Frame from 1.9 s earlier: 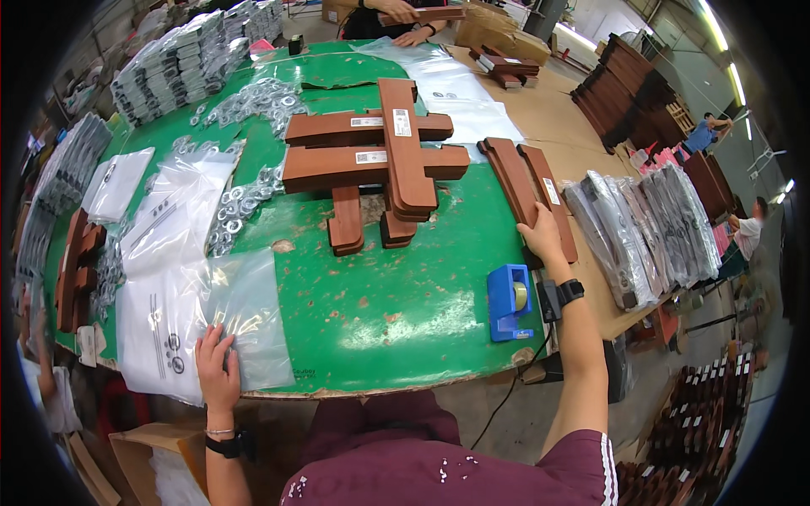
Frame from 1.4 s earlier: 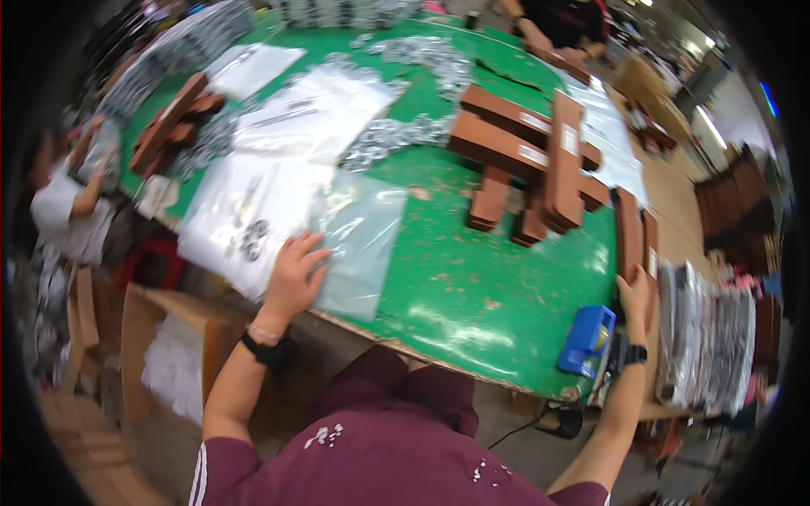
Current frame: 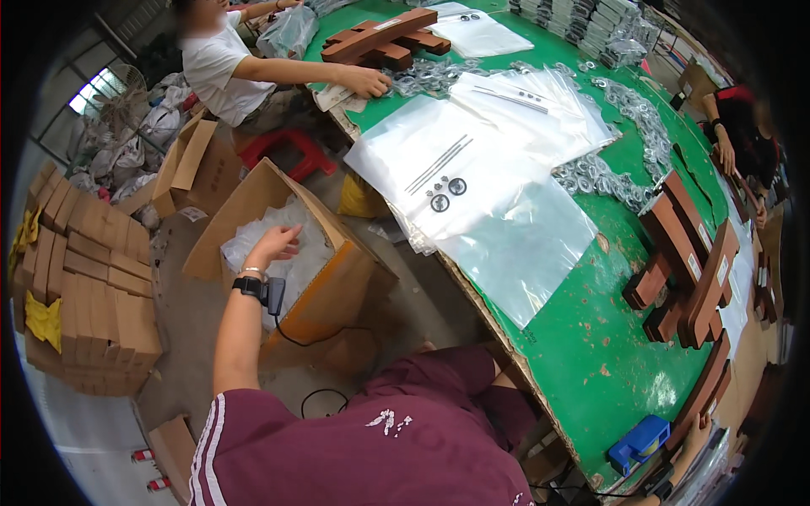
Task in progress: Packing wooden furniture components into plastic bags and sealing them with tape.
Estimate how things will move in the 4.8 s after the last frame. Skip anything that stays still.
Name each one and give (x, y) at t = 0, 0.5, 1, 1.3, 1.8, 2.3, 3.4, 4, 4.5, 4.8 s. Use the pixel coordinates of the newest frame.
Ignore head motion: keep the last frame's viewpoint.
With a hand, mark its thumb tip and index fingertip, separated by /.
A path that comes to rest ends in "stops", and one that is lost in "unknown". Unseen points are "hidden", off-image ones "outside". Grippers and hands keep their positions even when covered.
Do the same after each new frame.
small clear plastic bag: hidden (272, 205) (441, 253) (598, 293) (598, 322) (591, 326) (602, 309) (586, 316) (598, 349) (598, 349)
left hand: (301, 226)/(294, 232) (262, 193)/(264, 203) (422, 220)/(418, 220) (561, 314)/(565, 295) (557, 332)/(582, 315) (538, 345)/(553, 337) (553, 342)/(577, 335) (522, 384)/(556, 363) (511, 393)/(548, 403) (505, 405)/(547, 403)
right hand: (698, 415)/(707, 412) (709, 419)/(717, 409) (562, 392)/(595, 328) (586, 329)/(579, 313) (608, 323)/(606, 305) (631, 357)/(631, 349) (601, 400)/(656, 384) (581, 366)/(608, 348) (681, 409)/(693, 402) (675, 410)/(690, 411)

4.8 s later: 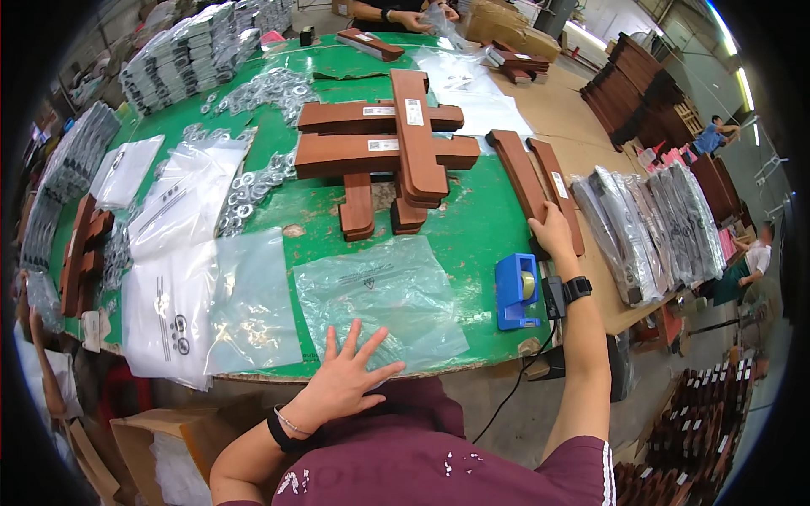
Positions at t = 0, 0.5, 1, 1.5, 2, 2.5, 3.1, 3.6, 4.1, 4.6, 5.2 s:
small clear plastic bag: (377, 300) (377, 300) (377, 300) (377, 300) (359, 294) (358, 295) (365, 296) (364, 293) stops
plain brown wooden piece: (523, 180) (569, 130) (343, 332) (353, 321) (364, 314) (365, 313) (376, 321) (380, 323) (370, 325) stops
plain brown wooden piece: hidden (523, 192) (523, 192) (523, 192) (523, 192) (523, 192) (523, 192) (523, 192) (524, 187) (546, 157) (356, 320)
left hand: (380, 401)/(402, 366) (373, 388)/(400, 363) (358, 389)/(377, 376) (333, 376)/(338, 366) (312, 350)/(312, 342) (307, 321)/(305, 310) (304, 305)/(304, 294) (364, 338)/(364, 310) (375, 353)/(367, 310) (379, 355)/(361, 305) (169, 323)/(187, 287)
right hand: (530, 220)/(547, 202) (562, 205)/(577, 185) (409, 350)/(394, 325) (427, 341)/(412, 317) (436, 338)/(422, 315) (433, 372)/(425, 318) (426, 308)/(432, 307) (426, 309)/(425, 292) (533, 206)/(547, 187) (550, 203)/(560, 189) (435, 342)/(423, 318)

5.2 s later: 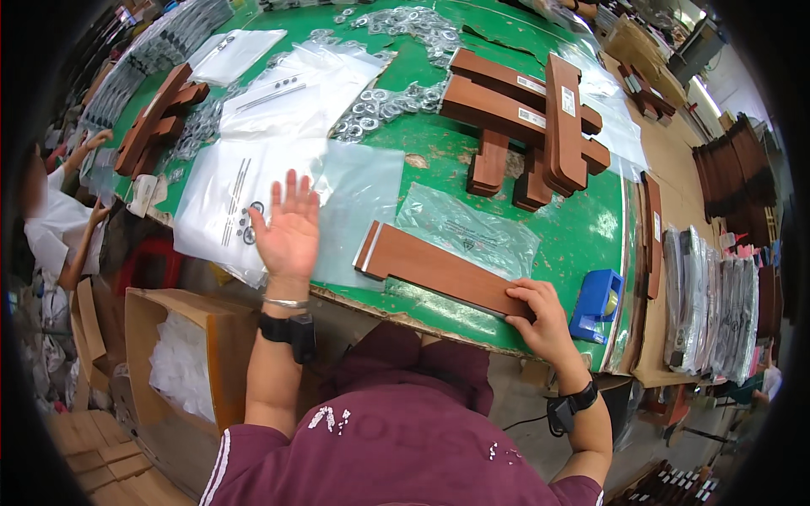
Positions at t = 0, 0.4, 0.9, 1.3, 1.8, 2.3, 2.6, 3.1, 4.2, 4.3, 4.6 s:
small clear plastic bag: (466, 240) (466, 240) (466, 240) (454, 230) (458, 282) (470, 282) (471, 284) (455, 300) (455, 300) (455, 300) (441, 306)
plain brown wooden piece: (445, 272) (439, 273) (451, 275) (455, 275) (454, 282) (462, 280) (454, 284) (453, 282) hidden hidden hidden
brown wooden piece with white label: (653, 231) (653, 231) (653, 231) (653, 231) (653, 231) (653, 231) (653, 231) (655, 231) (445, 268) stops
left hand: (245, 206)/(278, 177) (392, 246)/(371, 198) (426, 295)/(433, 242) (425, 291)/(435, 243) (420, 292)/(440, 247) (410, 304)/(423, 276) (448, 352)/(478, 308) (453, 356)/(483, 310) (409, 317)/(414, 287) (404, 307)/(406, 274) (393, 255)/(376, 209)
right hand: (510, 322)/(511, 295) (505, 311)/(503, 286) (496, 313)/(500, 279) (487, 239)/(498, 212) (476, 320)/(468, 302) (478, 330)/(470, 310) (495, 339)/(494, 330) (651, 260)/(661, 252) (526, 326)/(525, 299) (526, 326)/(525, 299) (518, 324)/(525, 285)

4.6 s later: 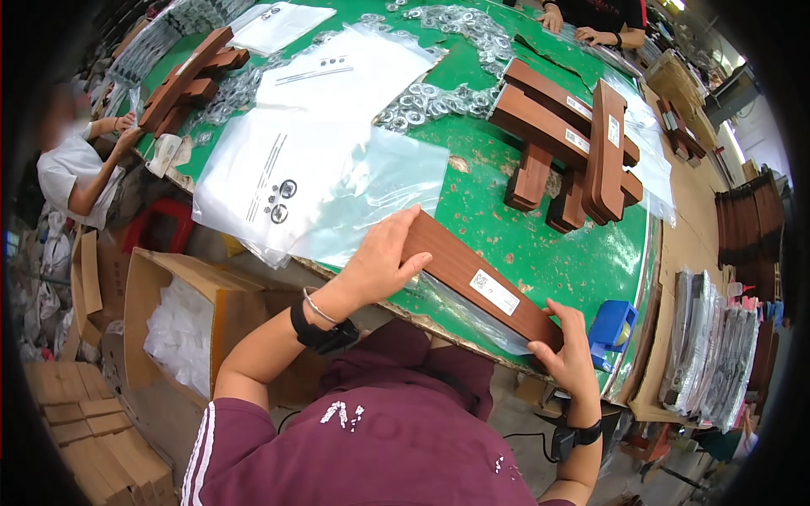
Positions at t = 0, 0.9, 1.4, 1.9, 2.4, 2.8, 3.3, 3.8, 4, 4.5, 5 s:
small clear plastic bag: (471, 316) (489, 315) (514, 295) stops
brown wooden piece with white label: (476, 280) (488, 275) (516, 269) stops
large clear plastic bag with printed warning symbols: (321, 192) (321, 192) (313, 201) (308, 200) (313, 189) (322, 183) (323, 179) (332, 179) (333, 156) (506, 18) (515, 37)
small packet of metal washers: hidden hidden hidden (449, 110) (469, 104) (395, 150) hidden hidden hidden hidden hidden
left hand: (425, 256)/(415, 206) (422, 269)/(410, 209) (404, 251)/(384, 241) (357, 213)/(356, 218) (343, 189)/(347, 190) (378, 177)/(382, 182) (428, 206)/(423, 200) (295, 124)/(310, 125) (266, 73)/(286, 69) (330, 202)/(305, 160) (378, 124)/(381, 112)
right hand: (534, 343)/(548, 305) (511, 327)/(512, 263) (492, 228)/(492, 188) (447, 120)/(451, 110) (471, 97)/(465, 94) (405, 137)/(391, 134) (400, 154)/(396, 147) (406, 140)/(393, 130) (423, 138)/(420, 132) outside (658, 15)/outside

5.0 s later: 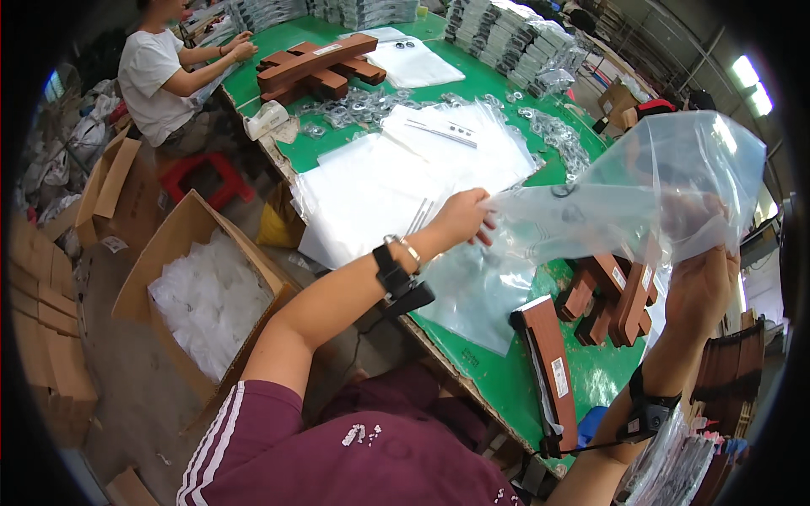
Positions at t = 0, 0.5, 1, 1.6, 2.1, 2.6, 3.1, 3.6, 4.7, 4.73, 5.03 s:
small clear plastic bag: (538, 383) (538, 383) (538, 383) (538, 383) (532, 391) (535, 395) (548, 348) (547, 345) (495, 449) (493, 449) (479, 455)
brown wooden piece with white label: (552, 367) (552, 367) (552, 367) (552, 367) (542, 358) (543, 356) (534, 361) (532, 357) (516, 407) (512, 407) (497, 412)
large clear plastic bag with printed warning symbols: (626, 202) (572, 216) (497, 281) (522, 283) (522, 283) (522, 283) (522, 283) (522, 283) (489, 274) (492, 275) (539, 306)
left hand: (494, 211)/(495, 201) (472, 155)/(462, 114) (402, 248)/(408, 203) (401, 205)/(416, 172) (492, 384)/(512, 369) (531, 352)/(521, 355) (522, 354)/(524, 359) (524, 361)/(529, 360) (432, 285)/(427, 276) (440, 278)/(429, 274) (509, 283)/(494, 273)
right hand: (717, 234)/(709, 196) (592, 330)/(590, 313) (468, 363)/(462, 336) (555, 403)/(552, 392) (546, 387)/(561, 378) (541, 388)/(560, 379) (530, 398)/(566, 378) (528, 410)/(563, 368) (519, 462)/(532, 405) (515, 465)/(527, 406) (502, 466)/(514, 405)

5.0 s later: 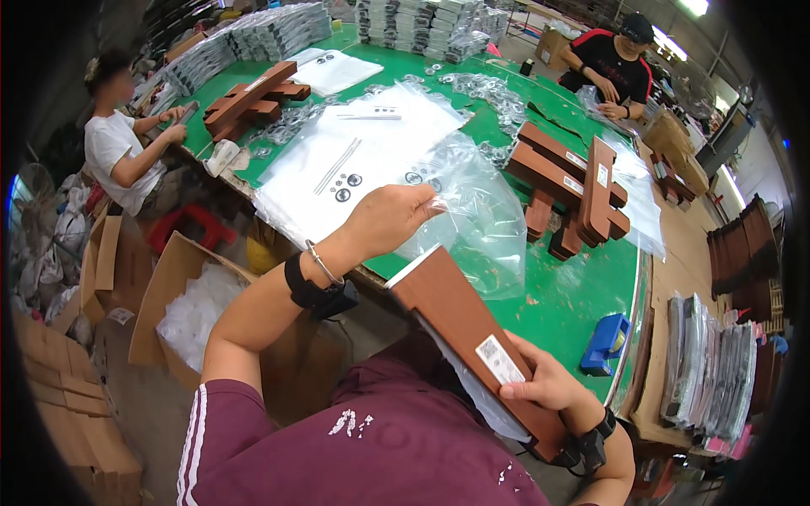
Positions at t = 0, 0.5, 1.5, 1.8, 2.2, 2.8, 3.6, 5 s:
small clear plastic bag: (478, 392) (503, 359) hidden hidden hidden hidden hidden hidden
brown wooden piece with white label: (478, 339) (520, 337) (476, 246) (482, 257) (487, 267) (468, 240) (479, 272) (488, 256)
large clear plastic bag with printed warning symbols: (462, 213) (473, 223) (486, 242) (484, 237) (498, 246) (486, 231) (500, 267) (487, 260)
left hand: (437, 208)/(424, 207) (485, 271)/(483, 261) (533, 358)/(545, 335) (536, 329)/(549, 317) (547, 358)/(562, 348) (537, 355)/(551, 347) (482, 313)/(517, 278) (377, 226)/(392, 201)
right hand: (500, 393)/(499, 332) (523, 343)/(510, 315) (473, 262)/(486, 241) (497, 303)/(517, 268) (503, 312)/(519, 278) (487, 300)/(513, 259) (513, 353)/(529, 329) (534, 343)/(558, 325)

